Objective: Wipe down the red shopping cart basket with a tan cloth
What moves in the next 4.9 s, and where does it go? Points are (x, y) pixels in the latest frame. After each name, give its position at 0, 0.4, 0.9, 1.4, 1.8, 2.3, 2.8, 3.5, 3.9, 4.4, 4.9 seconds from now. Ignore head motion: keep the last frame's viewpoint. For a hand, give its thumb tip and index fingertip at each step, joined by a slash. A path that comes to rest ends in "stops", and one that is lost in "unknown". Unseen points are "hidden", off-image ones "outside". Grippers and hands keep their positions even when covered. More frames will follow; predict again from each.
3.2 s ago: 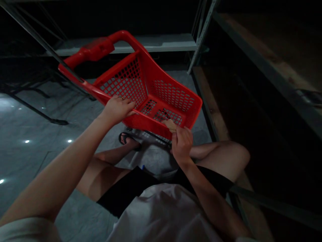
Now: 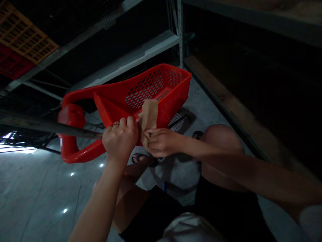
red shopping cart: (133, 108) (134, 105) (132, 99) (129, 102) (133, 101) (135, 101) (134, 101) (131, 107) (129, 107) (129, 107) (126, 108)
tan cloth: (148, 121) (149, 128) (149, 121) (148, 120) (139, 136) (134, 133) (155, 125) (171, 96) (155, 110) (182, 91) (152, 113)
left hand: (136, 121)/(130, 126) (135, 119)/(128, 125) (144, 104)/(139, 113) (147, 102)/(147, 108) (150, 102)/(150, 109) (153, 102)/(152, 108) (152, 102)/(150, 110) (149, 106)/(151, 111) (146, 108)/(148, 114) (148, 108)/(149, 113) (143, 108)/(146, 114)
right hand: (148, 149)/(152, 149) (146, 132)/(144, 129) (145, 138)/(140, 125) (154, 120)/(146, 117) (140, 132)/(135, 128) (138, 140)/(132, 129) (156, 118)/(153, 117) (170, 93)/(173, 87) (154, 111)/(153, 106) (184, 91)/(185, 84) (150, 115)/(150, 111)

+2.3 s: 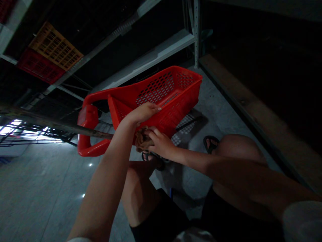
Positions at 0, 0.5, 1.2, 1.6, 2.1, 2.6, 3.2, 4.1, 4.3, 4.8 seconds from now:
red shopping cart: (145, 108) (144, 108) (141, 113) (140, 113) (139, 114) (137, 114) stops
tan cloth: (143, 138) (164, 131) (182, 103) (165, 117) (194, 97) (161, 119) (190, 97) (172, 115) (158, 129) (189, 99)
left hand: (163, 109)/(161, 115) (162, 109)/(160, 117) (158, 113)/(160, 117) (156, 114)/(158, 120) (157, 115)/(158, 120) (153, 114)/(156, 120) (155, 115)/(157, 119) (154, 114)/(155, 120) stops
right hand: (146, 146)/(142, 134) (166, 124)/(162, 123) (181, 99)/(184, 93) (163, 118)/(163, 113) (197, 97)/(199, 90) (159, 121)/(160, 117) (187, 103)/(190, 98) (169, 115)/(170, 114) (157, 129)/(156, 127) (190, 96)/(192, 93)

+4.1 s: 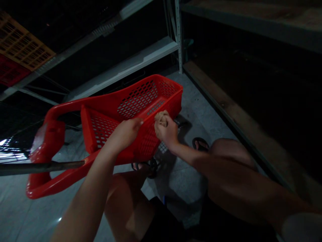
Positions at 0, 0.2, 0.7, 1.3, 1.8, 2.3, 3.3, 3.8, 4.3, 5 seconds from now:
red shopping cart: (121, 124) (121, 123) (120, 125) (119, 125) (114, 124) (111, 123) (106, 122) (101, 124) (94, 127) (76, 125)
tan cloth: (160, 121) (147, 137) (177, 104) (148, 136) (172, 102) (167, 110) (146, 121) (144, 122) (115, 133) (100, 127)
left hand: (141, 122)/(143, 127) (140, 122)/(142, 128) (141, 122)/(142, 128) (140, 123)/(141, 129) (137, 123)/(129, 127) (137, 119)/(129, 127) (133, 116)/(128, 123) (117, 133)/(123, 127) (52, 154)/(63, 152) (47, 151)/(55, 138)
right hand: (157, 122)/(158, 121) (145, 137)/(144, 135) (177, 101)/(179, 98) (149, 132)/(147, 129) (169, 108)/(171, 101) (173, 97)/(175, 95) (142, 130)/(140, 123) (147, 115)/(145, 109) (122, 134)/(111, 129) (108, 130)/(91, 122)

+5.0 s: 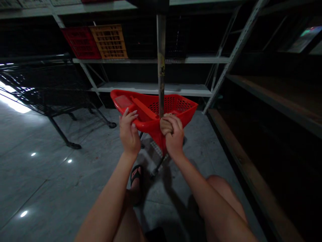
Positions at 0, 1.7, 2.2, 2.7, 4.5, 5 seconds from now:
red shopping cart: (156, 116) (171, 119) (171, 114) (176, 110) (200, 118) (204, 119)
tan cloth: (166, 126) (213, 115) (158, 129) (209, 106) (221, 127) (197, 155)
left hand: (132, 123)/(137, 117) (154, 133)/(159, 125) (138, 127)/(148, 125) (170, 117)/(177, 123) (181, 149)/(180, 148) (184, 150)/(180, 143)
right hand: (169, 131)/(163, 119) (212, 111)/(205, 108) (156, 130)/(152, 118) (186, 117)/(182, 116) (220, 131)/(216, 123) (201, 154)/(193, 147)

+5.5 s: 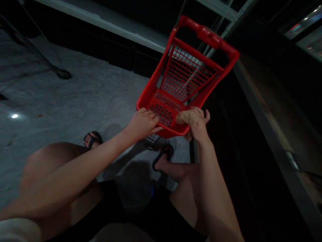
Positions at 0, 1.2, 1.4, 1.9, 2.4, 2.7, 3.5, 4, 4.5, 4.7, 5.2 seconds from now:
red shopping cart: (179, 87) (146, 67) (145, 66) (137, 68) (138, 69) (138, 68) (139, 69) (137, 67) (132, 67) (130, 68) (129, 66)
tan cloth: (187, 120) (156, 119) (157, 121) (162, 117) (165, 115) (153, 115) (152, 121) (149, 125) (149, 124) (155, 121) (154, 118)
left hand: (160, 127)/(154, 121) (145, 116)/(142, 111) (151, 118)/(149, 114) (139, 119)/(136, 115) (134, 110)/(142, 100) (144, 106)/(148, 102) (153, 104)/(152, 103) (152, 102)/(152, 102) (145, 104)/(144, 106) (144, 105)/(141, 108) (142, 111)/(141, 116)
right hand: (188, 117)/(182, 113) (159, 118)/(153, 114) (155, 117)/(152, 118) (162, 119)/(159, 117) (168, 118)/(164, 112) (160, 121)/(155, 114) (152, 127)/(151, 127) (153, 121)/(149, 117) (162, 120)/(159, 116) (172, 119)/(164, 111) (163, 114)/(157, 110)

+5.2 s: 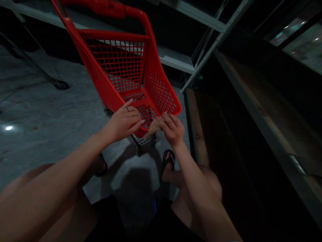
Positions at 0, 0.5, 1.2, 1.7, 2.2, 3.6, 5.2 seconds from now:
red shopping cart: (128, 77) (130, 81) (125, 76) (106, 81) (108, 82) (86, 90) (106, 88)
tan cloth: (154, 126) (172, 118) (151, 129) (129, 130) (131, 141) hidden (116, 121)
left hand: (143, 121)/(141, 125) (145, 120)/(141, 125) (147, 125)/(151, 116) (132, 132)/(131, 116) (131, 134)/(129, 133) (80, 87)/(94, 96) (108, 109)/(113, 117)
right hand: (163, 122)/(157, 118) (155, 126)/(147, 120) (155, 130)/(147, 123) (134, 119)/(134, 104) (115, 103)/(114, 107) (90, 105)/(85, 113) (105, 107)/(107, 107)

